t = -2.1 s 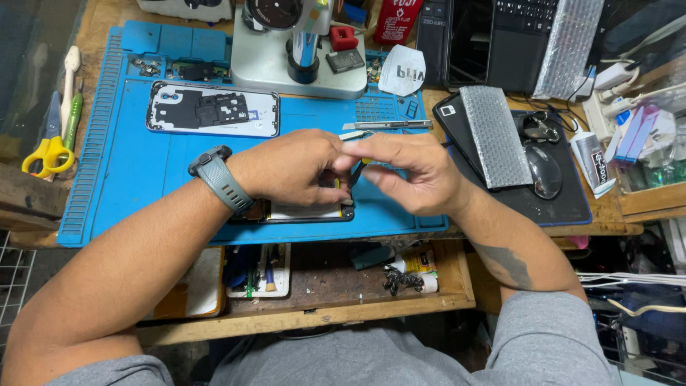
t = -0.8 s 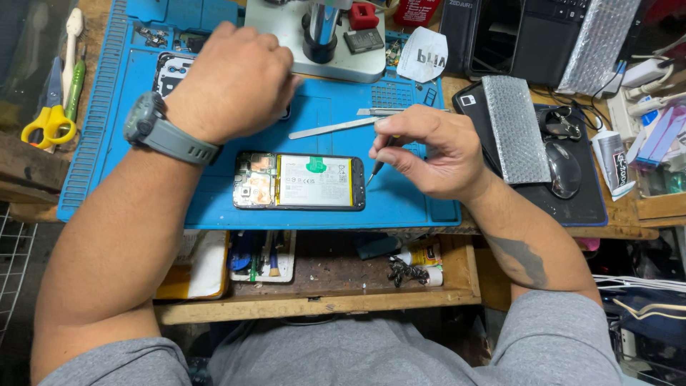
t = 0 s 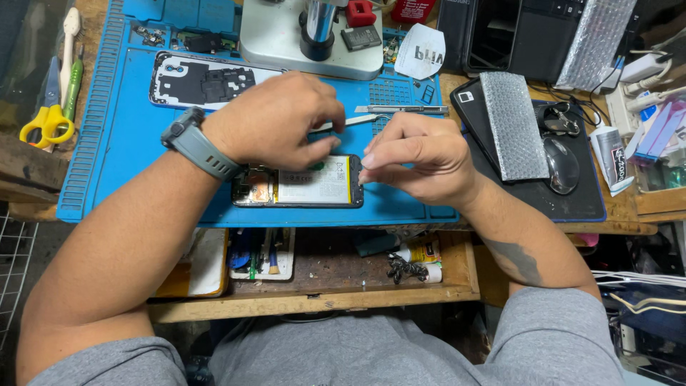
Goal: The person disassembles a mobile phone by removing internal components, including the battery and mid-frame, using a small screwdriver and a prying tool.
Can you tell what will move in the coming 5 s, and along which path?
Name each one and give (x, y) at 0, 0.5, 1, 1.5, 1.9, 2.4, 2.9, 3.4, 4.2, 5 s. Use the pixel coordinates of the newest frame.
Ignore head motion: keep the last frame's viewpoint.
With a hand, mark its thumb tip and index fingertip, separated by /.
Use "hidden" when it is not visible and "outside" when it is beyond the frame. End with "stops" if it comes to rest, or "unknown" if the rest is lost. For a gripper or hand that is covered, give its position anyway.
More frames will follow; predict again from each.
opened smartphone with battery: (298, 181) (302, 185) (302, 186) (305, 184) (304, 185) (299, 180) (299, 180) (298, 161) (295, 157) (293, 157)
small black and yellow screwdriver: (369, 175) (372, 168) (369, 175) (372, 170) (392, 147) (369, 179) (371, 182) (374, 157) (370, 159) (360, 159)
small black plastic cover piece: (357, 181) (357, 181) (357, 181) (357, 181) (357, 181) (357, 181) (357, 181) (352, 161) stops
left hand: (331, 144)/(332, 134) (350, 185)/(351, 165) (355, 196)/(357, 174) (360, 195)/(355, 183) (362, 192)/(357, 183) (259, 83)/(244, 76) (339, 221)/(349, 151) (339, 194)/(346, 137) (333, 171)/(336, 127) (322, 145)/(326, 133)
right hand: (364, 184)/(367, 165) (370, 161)/(369, 142) (374, 189)/(369, 165) (378, 179)/(372, 158) (403, 139)/(407, 113) (367, 176)/(369, 151) (369, 178)/(372, 157) (373, 148)/(383, 128) (362, 161)/(373, 140) (372, 160)/(364, 144)

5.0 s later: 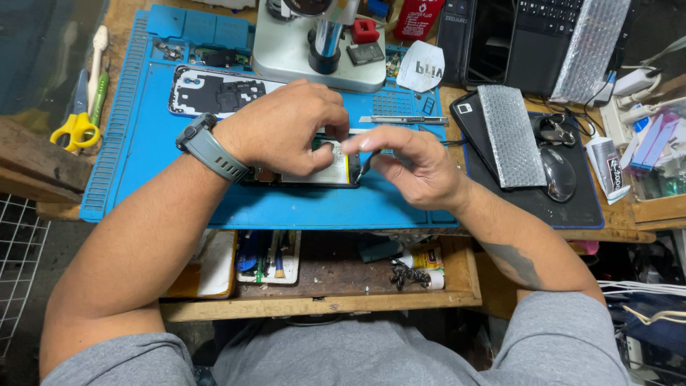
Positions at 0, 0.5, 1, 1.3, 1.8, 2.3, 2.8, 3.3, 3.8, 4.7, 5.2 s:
small black and yellow screwdriver: (366, 165) (365, 167) (367, 163) (370, 160) (369, 159) (414, 112) (433, 88) (420, 111) (408, 132) stops
curved metal tweezers: (358, 132) (358, 132) (358, 132) (358, 132) (358, 132) (358, 132) (358, 132) (339, 130) (388, 99) (392, 132) (395, 137)
small black plastic cover piece: (355, 166) (355, 166) (355, 166) (355, 166) (355, 166) (355, 166) (355, 166) (355, 166) (355, 166) (362, 164) (359, 150)
left hand: (329, 152)/(333, 140) (326, 150)/(334, 138) (342, 183)/(345, 164) (348, 187)/(351, 171) (355, 190)/(353, 178) (356, 190)/(353, 181) (347, 145)/(341, 132) (269, 84)/(261, 69) (337, 189)/(325, 130) (337, 196)/(331, 132) (336, 184)/(324, 124)
right hand: (378, 166)/(370, 150) (373, 187)/(368, 155) (383, 162)/(367, 140) (384, 159)/(368, 136) (377, 156)/(365, 134) (428, 101)/(438, 71) (416, 88)/(417, 60) (370, 141)/(370, 127) (408, 98)/(414, 94) (388, 118)/(380, 108) (406, 129)/(414, 115)

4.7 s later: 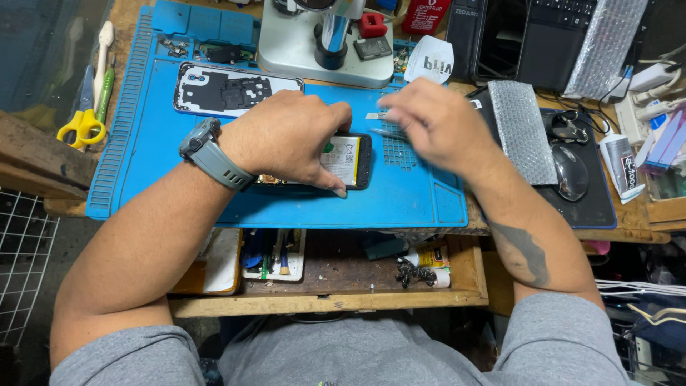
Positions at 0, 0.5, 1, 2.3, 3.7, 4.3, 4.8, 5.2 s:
opened smartphone with battery: (312, 162) (310, 150) (316, 119) (315, 123) (303, 132) (319, 167) (314, 171) (314, 171)
silver utility knife: (381, 116) (404, 116) (412, 80) (369, 80) hidden hidden hidden hidden
small black plastic cover piece: (366, 162) (362, 148) (367, 99) (366, 104) (372, 131) (397, 115) (378, 124) (289, 59)
left hand: (340, 195)/(334, 130) (339, 182)/(327, 122) (349, 118)/(327, 87) (348, 122)/(324, 93) (359, 162)/(327, 112) (366, 209)/(349, 140) (379, 151)/(371, 126) (254, 67)/(275, 60)
right hand: (392, 116)/(384, 105) (411, 127)/(419, 113) (415, 86)/(416, 74) (403, 113)/(376, 79) (372, 137)/(387, 129) (411, 111)/(425, 108) (392, 122)/(406, 114) (407, 95)/(397, 82)

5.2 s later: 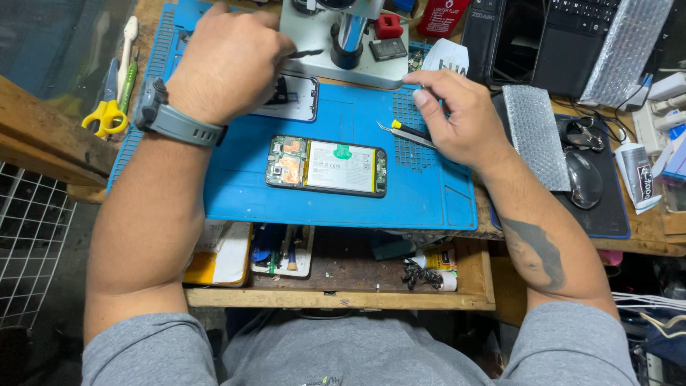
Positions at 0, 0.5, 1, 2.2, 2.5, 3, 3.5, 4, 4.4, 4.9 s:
opened smartphone with battery: (326, 166) (326, 166) (327, 166) (360, 91) (373, 97) (377, 97) (378, 100) (388, 103) (370, 98) (369, 94)
silver utility knife: hidden (393, 102) (405, 111) hidden hidden hidden hidden hidden hidden hidden
small black plastic cover piece: (303, 54) (297, 66) (288, 82) stops
left hand: (266, 61)/(287, 55) (318, 136)/(309, 84) (334, 202)/(350, 143) (369, 146)/(397, 47) (342, 112)/(408, 76) (340, 84)/(409, 83) (348, 89)/(415, 82) (362, 99)/(414, 99) (348, 66)/(396, 87) (346, 73)/(387, 80)
right hand: (419, 93)/(409, 80) (401, 114)/(385, 88) (386, 132)/(383, 92) (396, 124)/(399, 92) (374, 137)/(385, 118) (390, 129)/(406, 92) (387, 131)/(401, 90) (391, 133)/(413, 106) (383, 127)/(400, 111) (375, 123)/(384, 113)

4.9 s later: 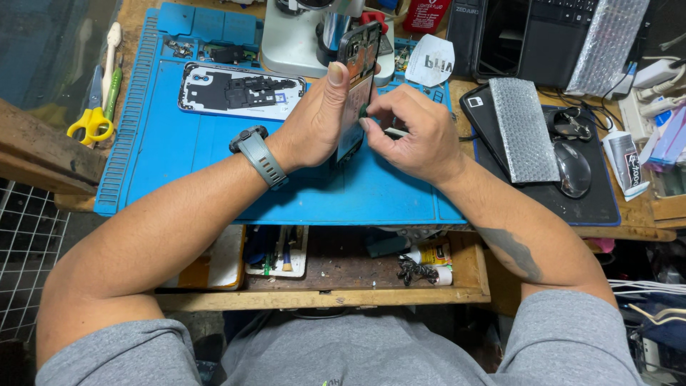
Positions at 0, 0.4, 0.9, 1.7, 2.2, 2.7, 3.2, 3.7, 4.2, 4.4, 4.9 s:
opened smartphone with battery: (356, 94) (360, 92) (363, 93) (363, 94) (362, 98) (364, 97) (367, 97) (364, 106) stops
left hand: (331, 74)/(375, 80) (347, 71)/(375, 86) (352, 80)/(370, 90) (347, 85)/(381, 69) (348, 79)/(389, 60) (357, 85)/(392, 83) (366, 103)/(394, 74) (369, 136)/(388, 58) (367, 142)/(386, 49) (367, 144)/(384, 50) (371, 136)/(390, 60)
right hand: (365, 123)/(373, 113) (368, 114)/(379, 99) (367, 116)/(382, 96) (379, 110)/(391, 90) (370, 120)/(384, 119) (384, 113)/(389, 108) (380, 111)/(391, 79) (381, 119)/(390, 64) stops

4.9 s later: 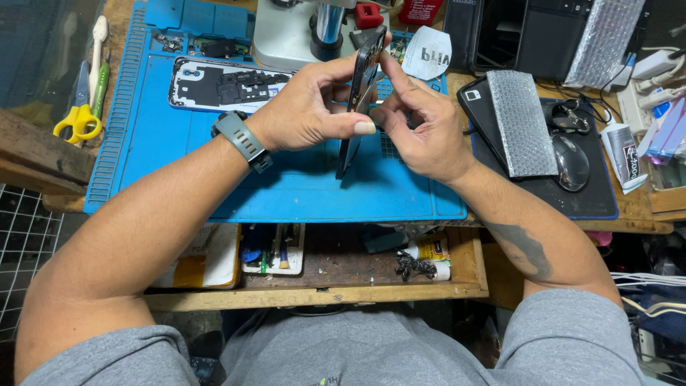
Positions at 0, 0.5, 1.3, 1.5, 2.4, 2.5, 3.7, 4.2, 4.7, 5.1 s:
opened smartphone with battery: (359, 102) (360, 105) (362, 103) (373, 94) (382, 124) (384, 122) (383, 126) (376, 129) (375, 139) (373, 139)
left hand: (368, 132)/(387, 53) (365, 146)/(384, 79) (365, 152)/(385, 88) (371, 162)/(387, 86) (367, 125)/(411, 157) (370, 126)/(412, 155) (360, 120)/(386, 89) (395, 175)/(392, 37) (386, 181)/(404, 73) (381, 179)/(397, 80)
right hand: (380, 116)/(387, 53) (363, 125)/(385, 115) (363, 125)/(390, 101) (380, 115)/(395, 95) (413, 111)/(385, 119) (413, 107)/(403, 128) (405, 119)/(414, 138) (385, 141)/(400, 153) (384, 157)/(388, 166) (380, 160)/(389, 170)

